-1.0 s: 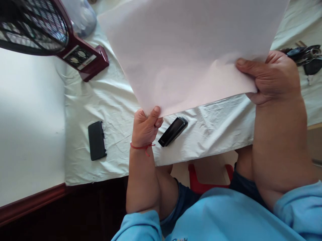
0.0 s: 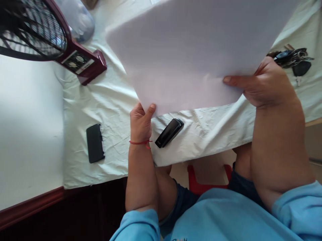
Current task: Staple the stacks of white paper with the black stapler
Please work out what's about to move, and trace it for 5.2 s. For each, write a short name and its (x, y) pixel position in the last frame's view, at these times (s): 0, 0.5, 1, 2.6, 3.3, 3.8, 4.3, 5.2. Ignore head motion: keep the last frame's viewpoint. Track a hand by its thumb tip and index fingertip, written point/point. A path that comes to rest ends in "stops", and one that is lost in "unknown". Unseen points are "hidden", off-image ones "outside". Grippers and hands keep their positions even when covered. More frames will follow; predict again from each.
stack of white paper: (194, 56) (187, 57) (202, 61) (211, 70) (208, 73) (207, 72) (201, 54) (198, 64)
left hand: (157, 103)/(154, 104) (148, 100)/(145, 101) (166, 106)/(160, 112) (174, 132)/(170, 121) (171, 128)/(172, 124) (175, 128)/(173, 128) (142, 103)/(147, 109) (151, 103)/(152, 112)
right hand: (222, 83)/(226, 68) (217, 87)/(221, 70) (221, 65)/(226, 63) (237, 70)/(251, 74) (236, 72)/(244, 77) (230, 66)/(234, 71) (231, 51)/(238, 49) (226, 60)/(229, 60)

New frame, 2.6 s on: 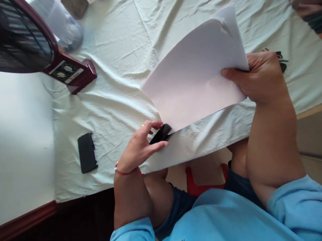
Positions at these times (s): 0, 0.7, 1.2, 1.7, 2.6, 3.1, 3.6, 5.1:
stack of white paper: (197, 75) (195, 78) (194, 77) (185, 61) (182, 70) (176, 74) (176, 74) (164, 78)
left hand: (166, 136)/(162, 125) (163, 132)/(164, 128) (167, 132)/(165, 132) (132, 110)/(138, 115) (140, 110)/(143, 118) (135, 112)/(135, 120) (132, 110)/(138, 110) (122, 119)/(116, 126)
right hand: (221, 74)/(234, 77) (221, 76)/(228, 80) (215, 70)/(219, 74) (211, 58)/(218, 55) (208, 66)/(213, 65) (204, 73)/(206, 68) (203, 70)/(206, 70) (193, 88)/(201, 73)

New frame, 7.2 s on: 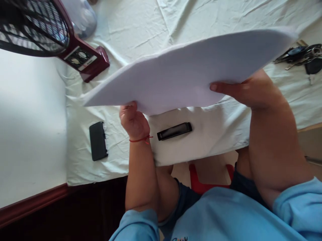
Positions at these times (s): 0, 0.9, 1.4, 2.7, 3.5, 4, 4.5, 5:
stack of white paper: (182, 78) (194, 52) (195, 51) (224, 49) (225, 62) (222, 64) (217, 58) (211, 52)
black stapler: (175, 131) (175, 131) (175, 131) (175, 131) (172, 126) (166, 120) (168, 120) (175, 124)
left hand: (130, 99)/(134, 109) (151, 93)/(154, 106) (156, 99)/(151, 103) (175, 113)/(169, 117) (173, 131)/(169, 125) (168, 122)/(162, 118) (171, 120)/(164, 120) (153, 102)/(155, 109)
right hand: (209, 89)/(214, 73) (232, 56)/(233, 57) (233, 56)/(237, 52) (256, 59)/(249, 56) (251, 59)/(248, 66) (244, 63)/(247, 68) unknown

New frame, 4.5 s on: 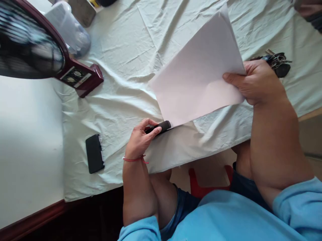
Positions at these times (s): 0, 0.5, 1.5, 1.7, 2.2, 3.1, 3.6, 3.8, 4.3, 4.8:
stack of white paper: (197, 70) (189, 66) (187, 70) (186, 71) (182, 75) (178, 80) (155, 70) (151, 69) (162, 71) (167, 77)
black stapler: (158, 128) (165, 130) stops
left hand: (162, 128)/(157, 128) (143, 113)/(147, 118) (145, 113)/(145, 126) (142, 113)/(143, 118) (137, 112)/(140, 116) (129, 111)/(136, 117) (122, 112)/(111, 116) (122, 113)/(109, 113) (124, 109)/(124, 115) (130, 111)/(127, 110)

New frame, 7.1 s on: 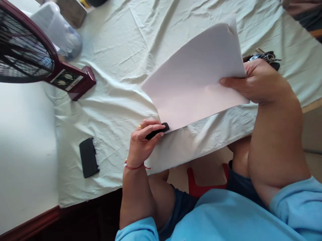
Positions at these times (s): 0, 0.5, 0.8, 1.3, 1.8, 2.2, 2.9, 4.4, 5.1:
stack of white paper: (197, 79) (194, 80) (195, 82) (189, 64) (174, 72) (171, 75) (172, 79) (160, 79) (159, 90)
black stapler: (156, 131) (154, 131) (155, 131) (157, 137) stops
left hand: (164, 132)/(165, 128) (160, 129)/(161, 125) (162, 129)/(163, 126) (134, 118)/(138, 121) (137, 114)/(136, 128) (133, 117)/(133, 127) (129, 116)/(131, 120) (110, 115)/(111, 118) (102, 116)/(110, 104)
right hand: (218, 83)/(222, 87) (216, 83)/(217, 85) (215, 81)/(214, 83) (206, 63)/(213, 65) (193, 71)/(201, 70) (194, 71)/(199, 70) (194, 72)/(197, 70) unknown

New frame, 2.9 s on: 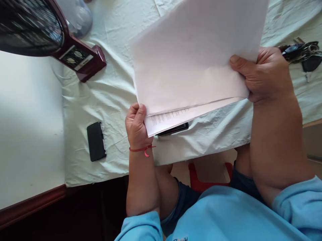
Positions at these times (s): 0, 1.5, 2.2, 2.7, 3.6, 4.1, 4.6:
stack of white paper: (197, 64) (182, 64) (179, 76) (186, 61) (204, 60) (216, 65) (214, 60)
black stapler: (173, 130) (173, 130) (173, 130) (173, 130) (173, 130) (174, 126) (165, 120)
left hand: (145, 101)/(144, 107) (125, 97)/(124, 102) (116, 98)/(124, 86) unknown

